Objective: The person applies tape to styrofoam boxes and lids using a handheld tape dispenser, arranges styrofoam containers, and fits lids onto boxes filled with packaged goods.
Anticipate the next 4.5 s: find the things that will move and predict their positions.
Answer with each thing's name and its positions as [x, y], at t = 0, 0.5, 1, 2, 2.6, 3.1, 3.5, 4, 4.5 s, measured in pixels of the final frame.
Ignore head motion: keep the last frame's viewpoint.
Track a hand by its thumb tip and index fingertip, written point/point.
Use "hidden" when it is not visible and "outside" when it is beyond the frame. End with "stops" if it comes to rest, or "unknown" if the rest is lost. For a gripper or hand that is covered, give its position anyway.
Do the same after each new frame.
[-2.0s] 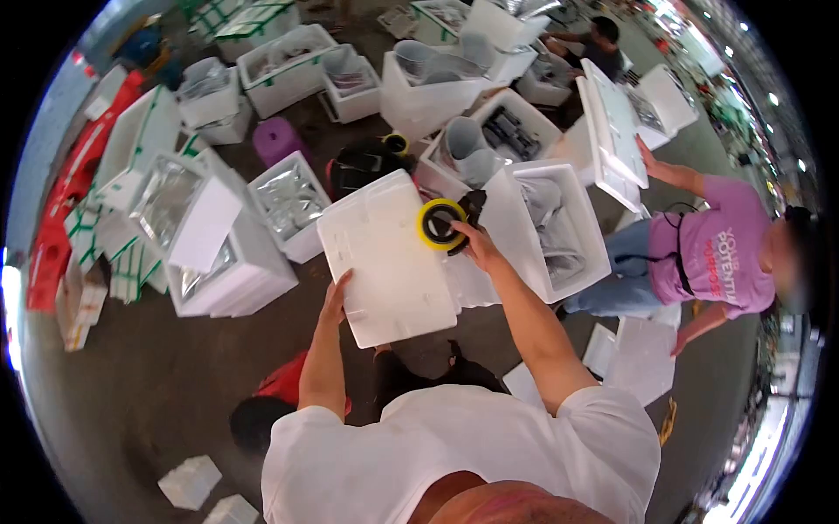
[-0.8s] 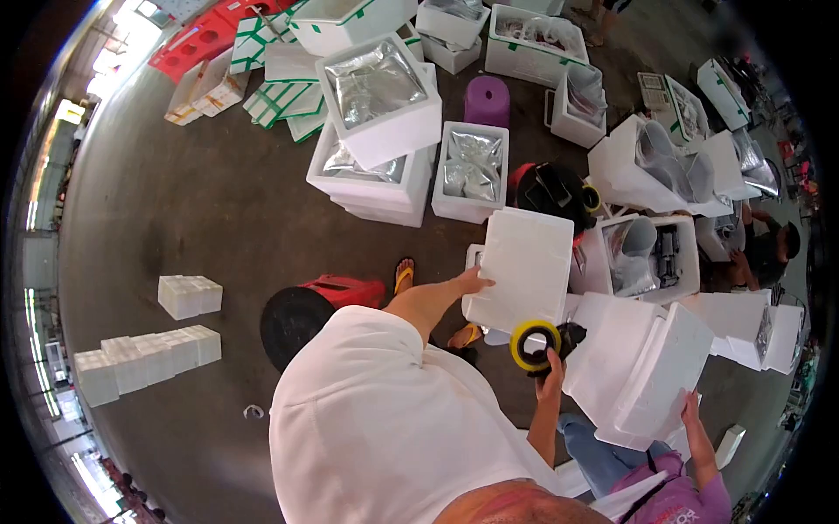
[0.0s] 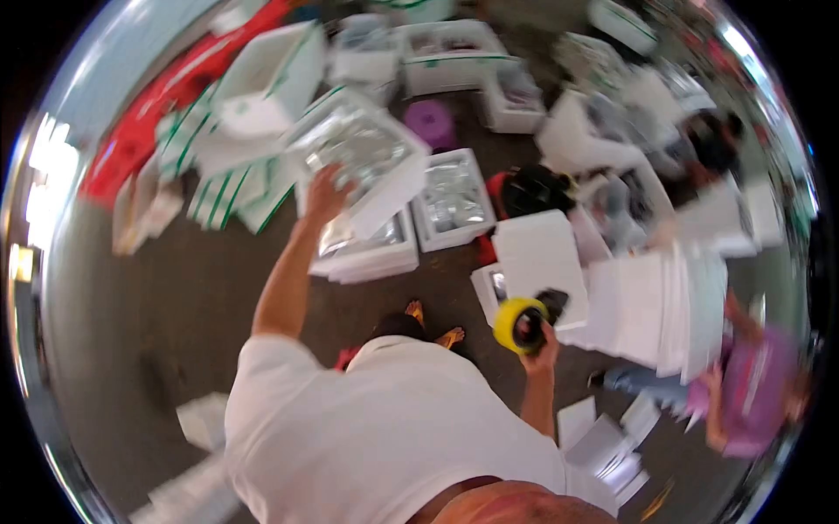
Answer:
yellow tape dispenser: [527, 322] [468, 308] [471, 315] [502, 428] [520, 413] [587, 391] [410, 194] [375, 191] [366, 390]
foil-lined styrofoam box: [355, 155] [359, 160] [363, 161] [456, 162] [456, 162] [456, 162] [353, 139] [353, 155] [382, 342]
left hand: [353, 183]/[339, 165] [314, 130]/[301, 117] [330, 124]/[323, 104] [678, 270]/[676, 240] [520, 217]/[519, 210] [283, 140]/[255, 140] [299, 134]/[294, 137] [308, 128]/[306, 120] [387, 221]/[395, 206]
right hand: [545, 323]/[536, 316] [482, 310]/[473, 303] [487, 320]/[483, 315] [508, 440]/[510, 428] [531, 419]/[525, 410] [591, 403]/[590, 392] [419, 194]/[417, 189] [387, 181]/[388, 182] [372, 410]/[388, 398]

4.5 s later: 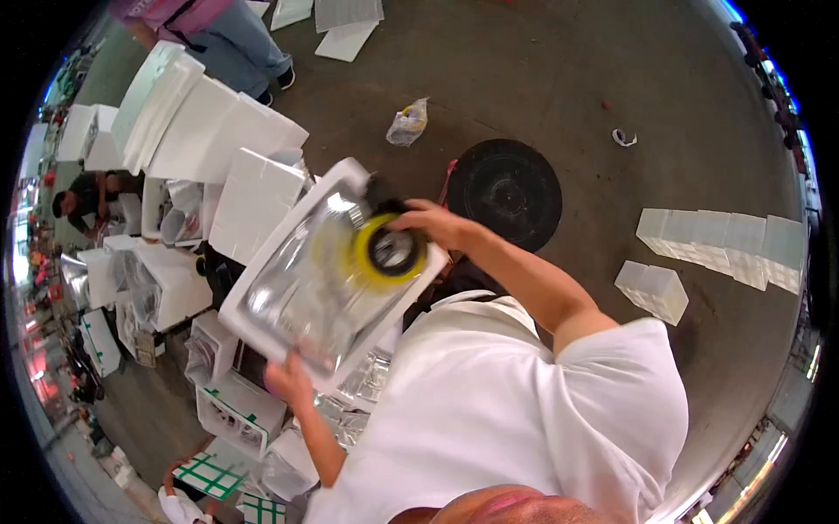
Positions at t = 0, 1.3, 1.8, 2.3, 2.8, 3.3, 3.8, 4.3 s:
yellow tape dispenser: [389, 242] [428, 134] [333, 119] [340, 78] [300, 93] [328, 64] [321, 35] [286, 34]
foil-lined styrofoam box: [333, 278] [458, 168] stops
left hand: [294, 349]/[288, 352] [236, 218]/[237, 223] [251, 255]/[255, 255] [364, 277]/[367, 275] [342, 265]/[344, 268] [287, 201]/[301, 202] [279, 194]/[286, 194] [270, 184]/[274, 189]
right hand: [393, 223]/[383, 219] [435, 127]/[439, 127] [335, 104]/[330, 113] [331, 71]/[331, 80] [286, 87]/[290, 98] [318, 54]/[318, 62] [311, 28]/[315, 35] [273, 34]/[278, 40]

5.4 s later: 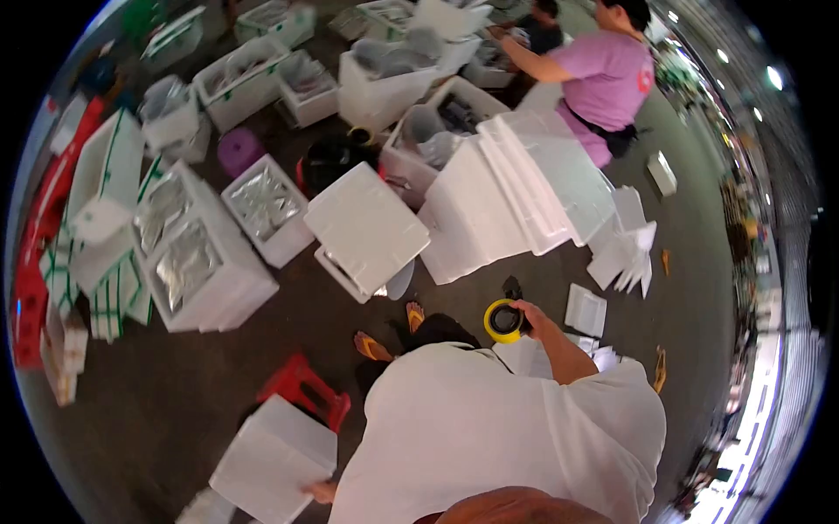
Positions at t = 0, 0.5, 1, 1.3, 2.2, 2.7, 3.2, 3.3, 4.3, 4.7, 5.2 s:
yellow tape dispenser: [505, 317] [528, 335] [531, 331] [515, 323] [286, 475] [282, 478] [305, 497] [307, 497] [311, 494] [393, 503] [439, 519]
foil-lined styrofoam box: [304, 426] [304, 426] [304, 426] [304, 426] hidden hidden hidden hidden hidden outside [327, 517]
white styrofoam lid: [271, 465] [265, 459] [282, 481] [277, 482] [267, 476] [265, 474] [267, 480] [268, 480] [265, 475] [276, 492] [274, 477]
left hand: [304, 441]/[312, 444] [341, 403]/[346, 408] [365, 436]/[366, 443] [339, 496]/[340, 506] [264, 510]/[262, 511] [262, 513]/[260, 516] [263, 514]/[251, 508] [264, 512]/[247, 507] [266, 514]/[249, 508] [304, 523]/[281, 521] [327, 493]/[312, 483]
right hand: [512, 308]/[505, 313] [528, 322]/[522, 326] [533, 319]/[531, 319] [517, 314]/[513, 309] [276, 472]/[274, 462] [271, 479]/[266, 458] [297, 495]/[297, 487] [298, 494]/[299, 488] [305, 493]/[302, 485] [403, 504]/[393, 493] [449, 515]/[442, 512]

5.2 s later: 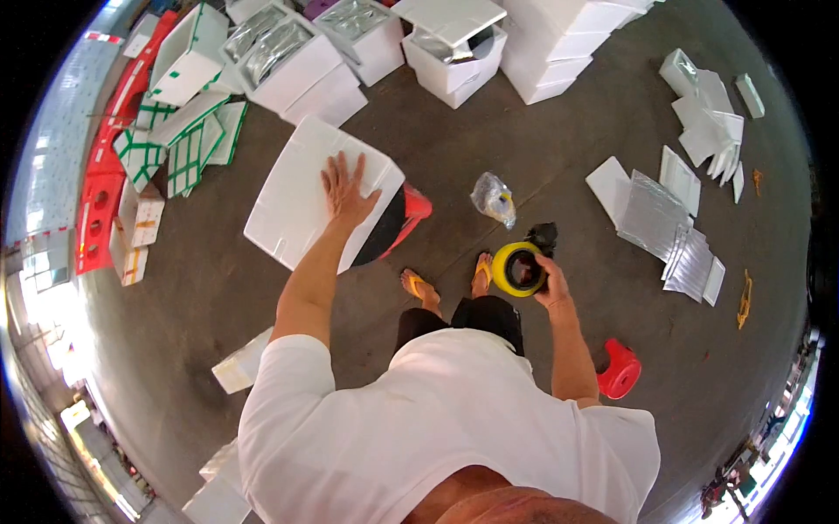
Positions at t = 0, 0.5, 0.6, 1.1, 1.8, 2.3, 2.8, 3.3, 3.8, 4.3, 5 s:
yellow tape dispenser: [523, 265] [495, 203] [485, 186] [396, 140] [438, 182] [455, 198] [474, 226] [483, 228] [454, 194] [430, 167] [370, 154]
foil-lined styrofoam box: [367, 225] hidden hidden hidden [373, 217] [373, 217] [373, 217] [373, 217] [373, 217] [373, 217] [370, 203]
left hand: [378, 193]/[363, 155] [378, 201]/[370, 161] [377, 201]/[369, 162] [371, 210]/[370, 173] [373, 197]/[371, 163] [391, 181]/[380, 154] [455, 177]/[453, 171] [386, 181]/[364, 145] [380, 197]/[374, 161] [378, 193]/[376, 161] [350, 179]/[330, 157]
right hand: [538, 254]/[527, 253] [504, 193]/[498, 190] [493, 174]/[489, 171] [399, 127]/[405, 120] [449, 162]/[441, 165] [471, 178]/[455, 181] [490, 200]/[472, 206] [500, 211]/[486, 214] [469, 177]/[470, 171] [432, 144]/[428, 138] [359, 138]/[356, 131]

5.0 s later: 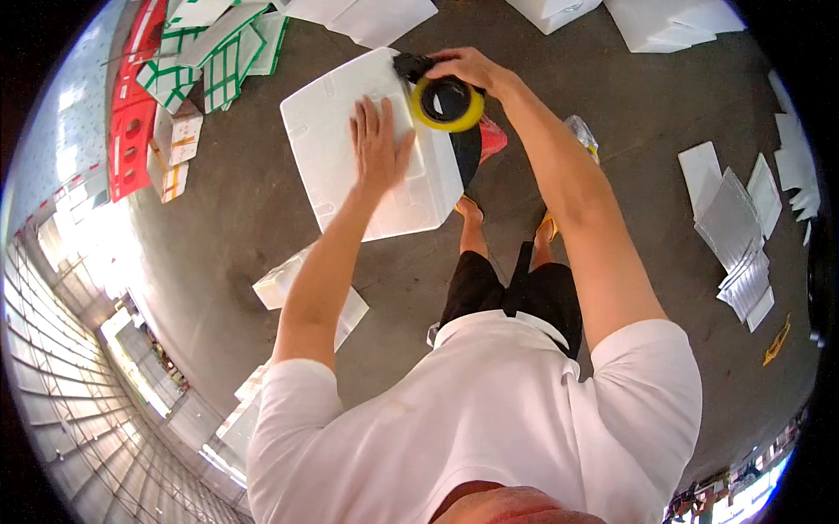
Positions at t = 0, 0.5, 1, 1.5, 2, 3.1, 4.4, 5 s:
yellow tape dispenser: [443, 98] [513, 195] [480, 118] [513, 196] [511, 188] [497, 253] [505, 175] [506, 209]
foil-lined styrofoam box: [439, 170] [426, 122] [469, 173] [450, 140] [442, 118] [460, 117] [455, 132] [449, 134]
white styrofoam lid: [363, 147] [366, 145] [376, 154] [375, 149] [376, 148] [378, 135] [369, 146] [370, 145]
left hand: [413, 132]/[385, 100] [415, 129]/[388, 103] [430, 123]/[396, 96] [414, 92]/[371, 83] [429, 128]/[392, 103] [420, 89]/[377, 78] [426, 106]/[393, 82] [401, 102]/[371, 90]
right hand: [428, 77]/[424, 63] [500, 176]/[485, 152] [472, 93]/[467, 75] [506, 174]/[501, 144] [500, 172]/[486, 144] [481, 250]/[468, 219] [517, 158]/[535, 138] [517, 203]/[536, 182]

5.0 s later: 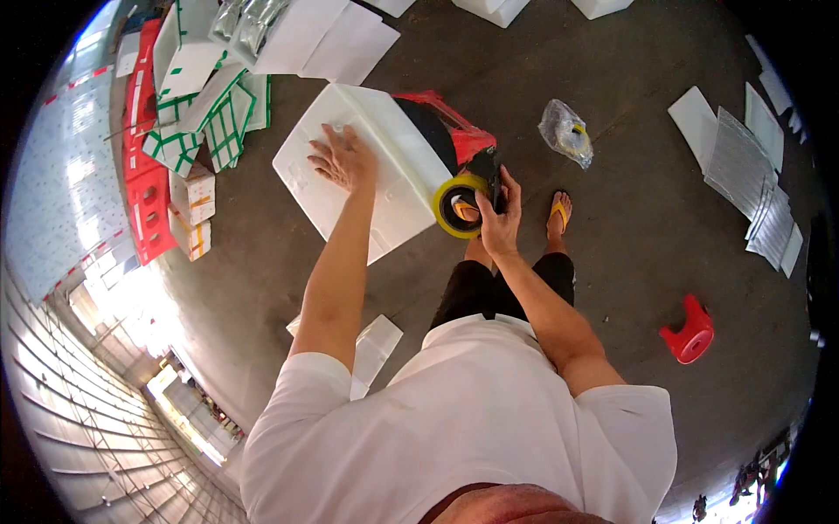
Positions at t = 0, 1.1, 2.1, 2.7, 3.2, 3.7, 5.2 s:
yellow tape dispenser: [468, 202] [476, 176] [484, 212] [499, 240] [490, 170] [413, 111] [336, 225]
foil-lined styrofoam box: [404, 147] [405, 155] [416, 145] [414, 148] [416, 149] hidden [292, 224]
left hand: [352, 130]/[327, 126] [349, 86]/[303, 99] [388, 119]/[339, 99] [370, 116]/[321, 109] [342, 108]/[300, 122] [273, 178]/[279, 181] [242, 205]/[267, 190]
right hand: [476, 193]/[493, 168] [468, 167]/[465, 145] [480, 193]/[472, 172] [491, 225]/[485, 205] [502, 169]/[513, 166] [434, 96]/[419, 96] [345, 197]/[330, 204]

